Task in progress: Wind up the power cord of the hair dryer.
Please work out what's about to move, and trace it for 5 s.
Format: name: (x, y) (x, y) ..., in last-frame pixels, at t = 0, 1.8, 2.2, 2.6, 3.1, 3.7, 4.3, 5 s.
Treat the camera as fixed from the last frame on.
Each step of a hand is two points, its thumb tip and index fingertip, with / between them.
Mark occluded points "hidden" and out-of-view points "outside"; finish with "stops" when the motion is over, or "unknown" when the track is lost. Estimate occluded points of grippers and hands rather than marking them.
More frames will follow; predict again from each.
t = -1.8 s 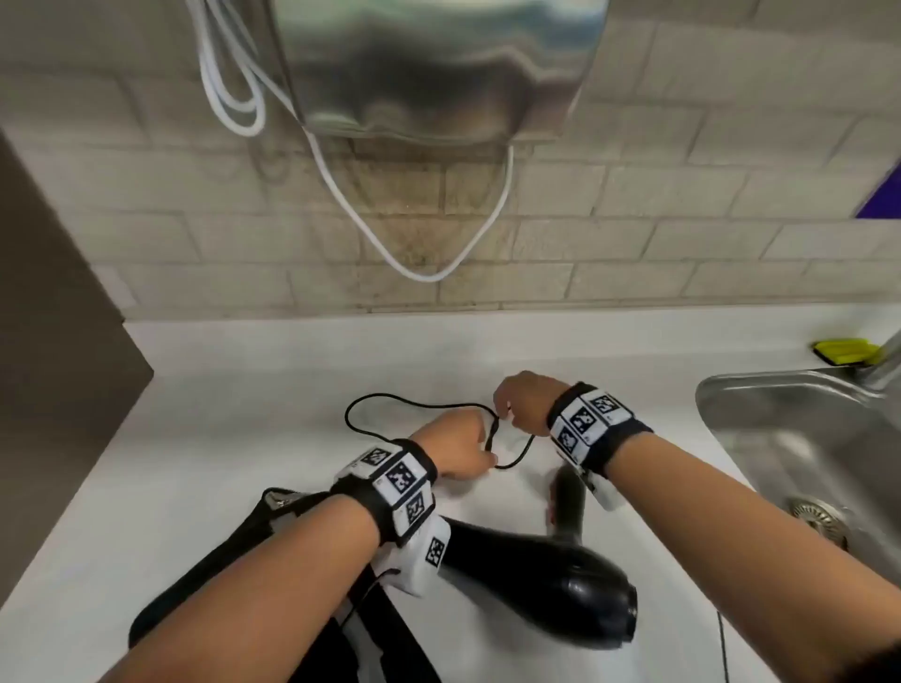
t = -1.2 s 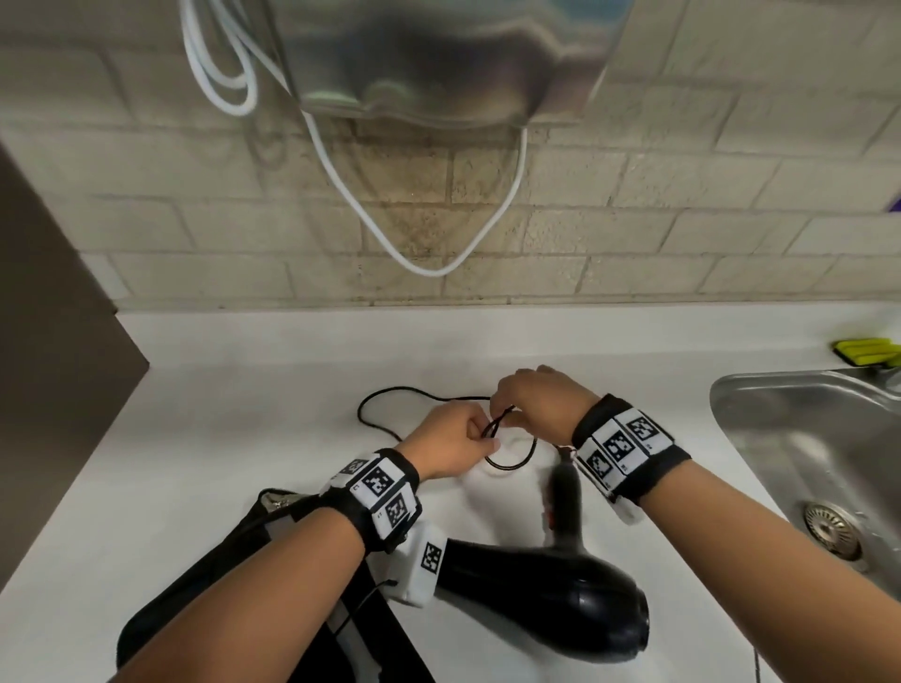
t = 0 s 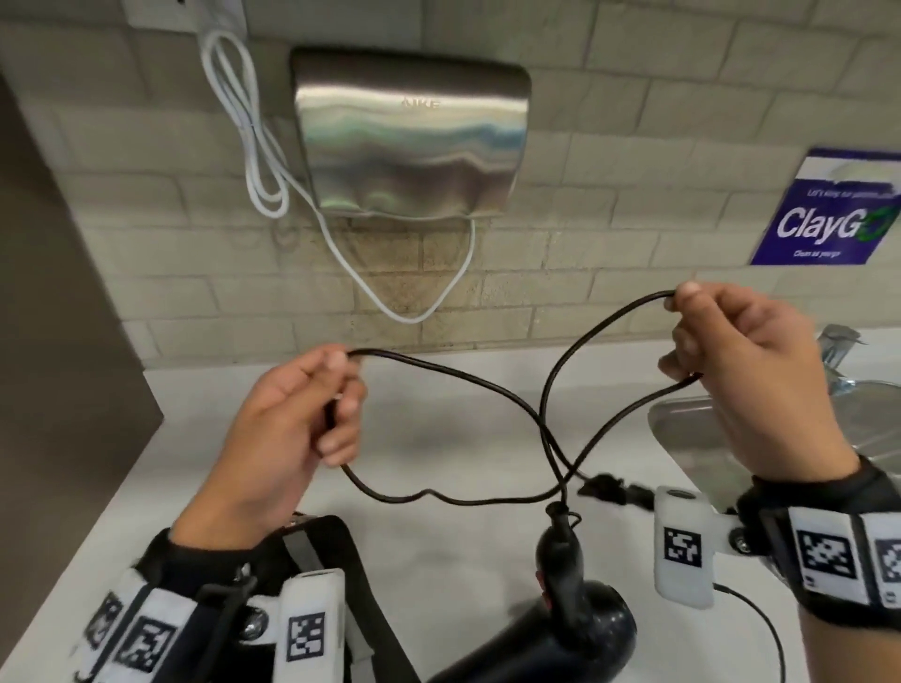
black hair dryer: (566, 627) (499, 576) (499, 576) (499, 576) (499, 576) (499, 576) (499, 576) (476, 625)
black power cord: (535, 423) (518, 300) (494, 351) (458, 448) (457, 524) (500, 482) (447, 494) (501, 365)
left hand: (343, 362)/(357, 382) (426, 394)/(419, 423) (364, 426)/(342, 467) (425, 395)/(395, 446) (458, 525)/(413, 546) (358, 459)/(340, 497) (447, 495)/(413, 523) (389, 458)/(403, 526)
right hand: (690, 284)/(668, 307) (745, 181)/(716, 179) (761, 397)/(745, 400) (572, 560)/(572, 566) (462, 535)/(469, 550) (668, 510)/(663, 533) (437, 505)/(452, 531) (612, 339)/(592, 338)

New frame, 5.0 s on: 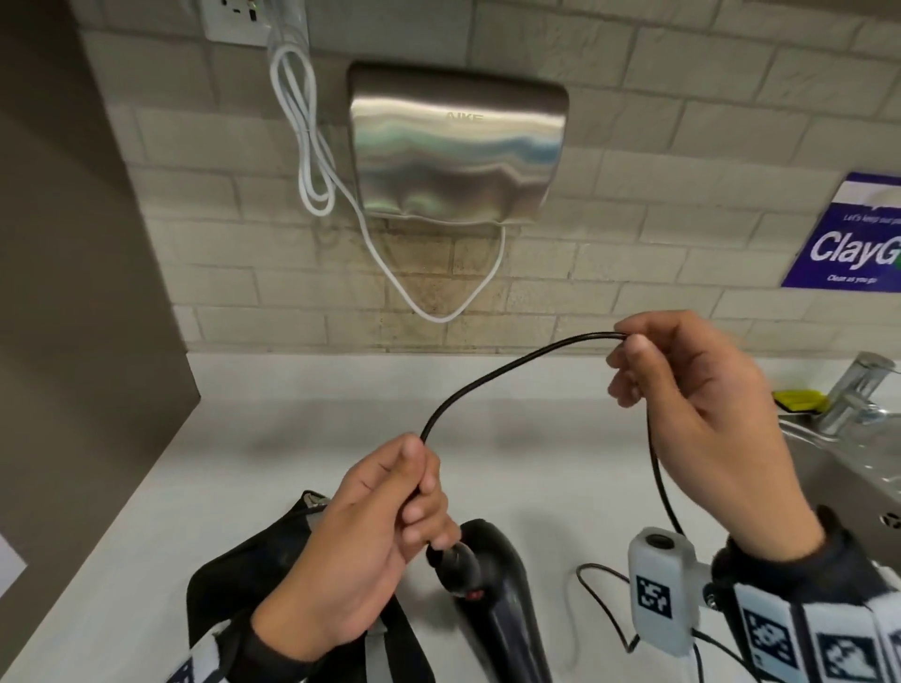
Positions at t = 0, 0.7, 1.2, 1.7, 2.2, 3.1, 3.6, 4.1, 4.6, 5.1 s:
black hair dryer: (493, 591) (459, 633) (454, 628) (456, 625) (444, 621) (440, 611) (451, 627) (464, 644) (473, 658) (470, 650)
black power cord: (528, 358) (501, 418) (444, 510) (512, 492) (476, 480) (440, 458) (444, 478) (471, 495) (484, 524) (484, 519)
left hand: (421, 435)/(429, 498) (466, 450)/(473, 492) (445, 438)/(469, 438) (499, 477)/(512, 528) (470, 466)/(480, 518) (371, 441)/(411, 516) (399, 452)/(431, 486) (447, 472)/(477, 513) (482, 499)/(511, 533) (469, 500)/(480, 555)
right hand: (635, 340)/(615, 338) (565, 421)/(550, 419) (529, 639)/(474, 565) (506, 518)/(545, 505) (488, 465)/(481, 493) (550, 598)/(544, 579) (574, 620)/(534, 597) (594, 583)/(551, 585) (511, 511)/(489, 503) (490, 507)/(467, 520)

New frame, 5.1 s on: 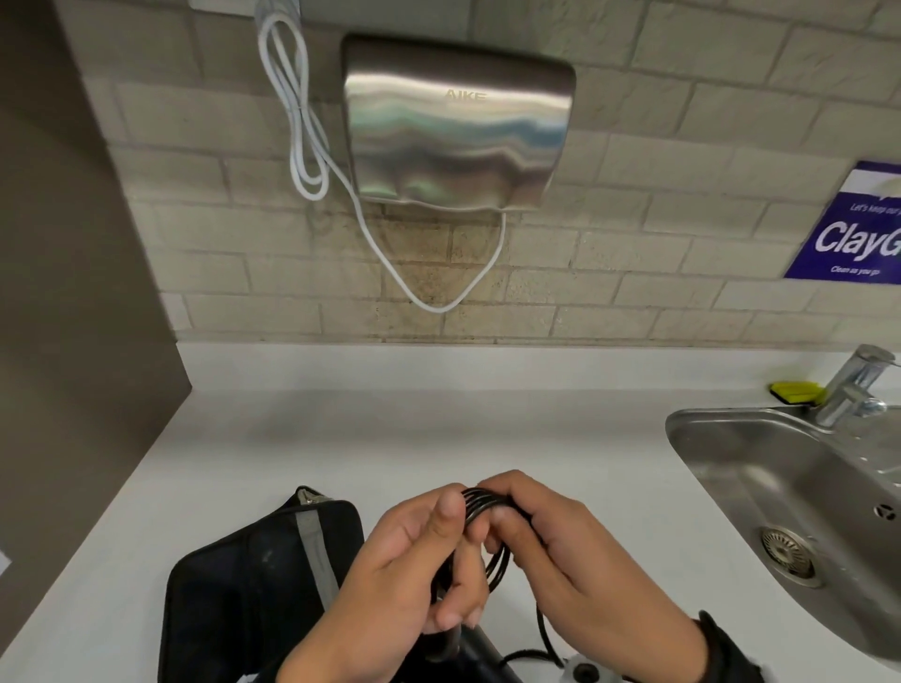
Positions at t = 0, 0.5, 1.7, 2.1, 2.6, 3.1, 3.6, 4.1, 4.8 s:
black hair dryer: (472, 659) (475, 657) (471, 634) (476, 639) (502, 664) (494, 671) (478, 661) (471, 667) (462, 664)
black power cord: (486, 521) (480, 506) (444, 481) (455, 494) (510, 526) (509, 544) (507, 540) (500, 557) (503, 548)
left hand: (471, 504)/(481, 557) (472, 515)/(477, 561) (422, 461)/(436, 509) (464, 480)/(474, 525) (518, 519)/(538, 561) (513, 523)/(534, 570) (506, 541)/(517, 582) (491, 548)/(494, 588) (487, 550)/(503, 587)
right hand: (491, 508)/(467, 521) (488, 501)/(470, 535) (519, 606)/(512, 586) (514, 579)/(486, 581) (528, 561)/(522, 547) (521, 584)/(496, 506) (526, 531)/(515, 562) (521, 581)/(512, 577) (518, 531)/(492, 548)

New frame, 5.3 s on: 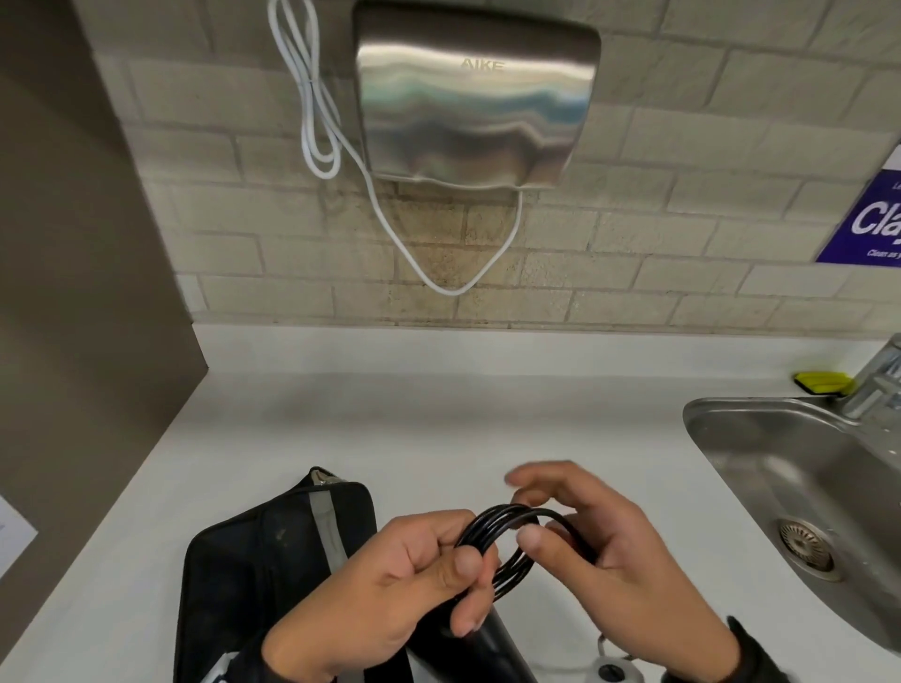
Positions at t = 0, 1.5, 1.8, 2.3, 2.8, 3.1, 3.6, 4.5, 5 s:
black hair dryer: (472, 651) (479, 640) (483, 637) (480, 631) (487, 645) (476, 625) (474, 634) (476, 636) (466, 625)
black power cord: (504, 541) (499, 515) (493, 512) (482, 503) (496, 502) (488, 490) (476, 479) (485, 489) (460, 476)
left hand: (485, 544)/(488, 584) (487, 506)/(516, 507) (495, 514)/(510, 505) (479, 490)/(499, 521) (488, 483)/(484, 518) (481, 462)/(472, 508) (462, 460)/(468, 500) (476, 469)/(481, 503) (445, 457)/(448, 502)
right hand: (521, 529)/(508, 498) (508, 516)/(497, 530) (506, 512)/(514, 491) (487, 536)/(497, 505) (473, 619)/(489, 577) (500, 644)/(543, 645) outside (507, 579)/(476, 582) (686, 621)/(639, 578)

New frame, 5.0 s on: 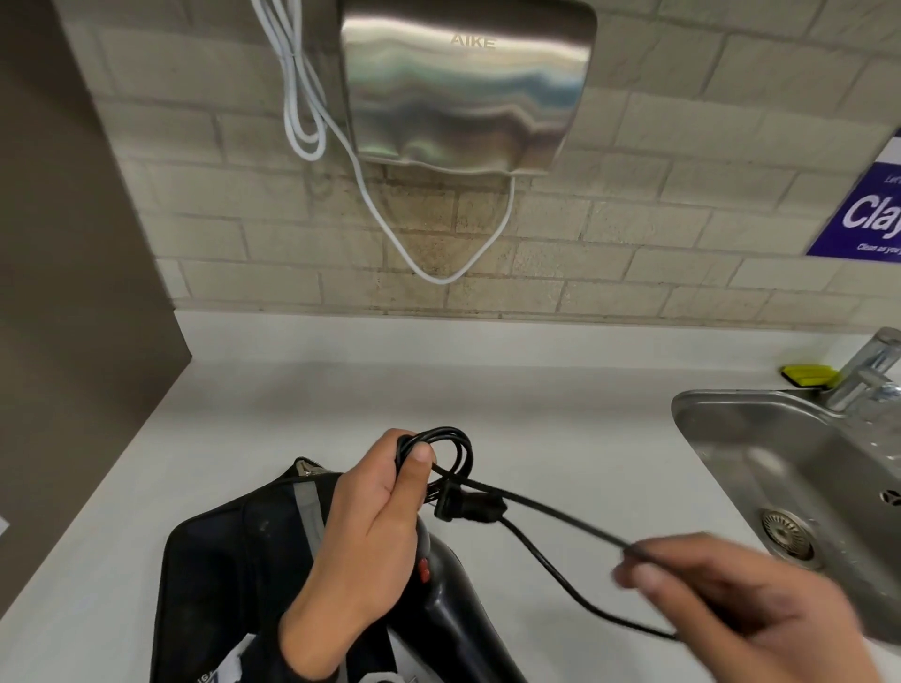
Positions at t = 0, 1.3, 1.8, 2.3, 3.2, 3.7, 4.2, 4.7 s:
black hair dryer: (448, 620) (468, 635) (448, 625) (456, 623) (466, 613) (456, 603) (454, 613) (451, 617)
black power cord: (443, 469) (500, 495) (491, 504) (483, 488) (478, 469) (459, 460) stops
left hand: (429, 449)/(432, 494) (517, 512)/(497, 525) (503, 495)/(467, 540) (491, 480)/(479, 513) (473, 455)/(486, 471) (446, 438)/(450, 462) (448, 442)/(455, 465) (442, 451)/(446, 474)
right hand: (669, 620)/(623, 573) (507, 464)/(498, 481) (511, 453)/(491, 466) (492, 482)/(480, 487) (473, 490)/(459, 486) (498, 598)/(522, 599) (503, 662)/(513, 602) (608, 538)/(604, 554)

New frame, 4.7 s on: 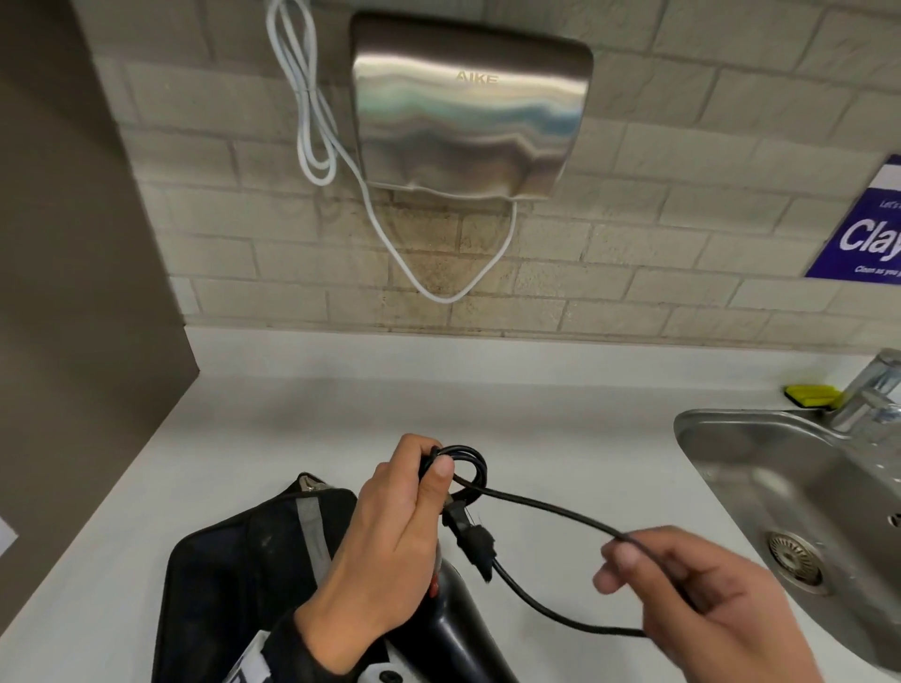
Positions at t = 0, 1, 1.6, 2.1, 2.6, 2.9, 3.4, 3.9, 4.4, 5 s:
black power cord: (459, 482) (473, 483) (482, 505) (483, 515) (462, 499) (471, 498) (470, 488) (475, 490) (470, 486) (447, 474)
left hand: (443, 468)/(448, 491) (471, 478)/(481, 478) (495, 521)/(490, 515) (492, 514)/(479, 527) (476, 504)/(464, 462) (471, 488)/(474, 497) (475, 475)/(475, 493) (475, 477)/(477, 489) (469, 475)/(470, 485) (447, 453)/(445, 464)
right hand: (606, 557)/(601, 572) (500, 538)/(490, 524) (484, 458)/(476, 480) (498, 461)/(477, 477) (480, 509)/(472, 503) (468, 517)/(465, 502) (456, 522)/(450, 520) (544, 620)/(571, 638) (514, 616)/(529, 577) (494, 643)/(501, 635)

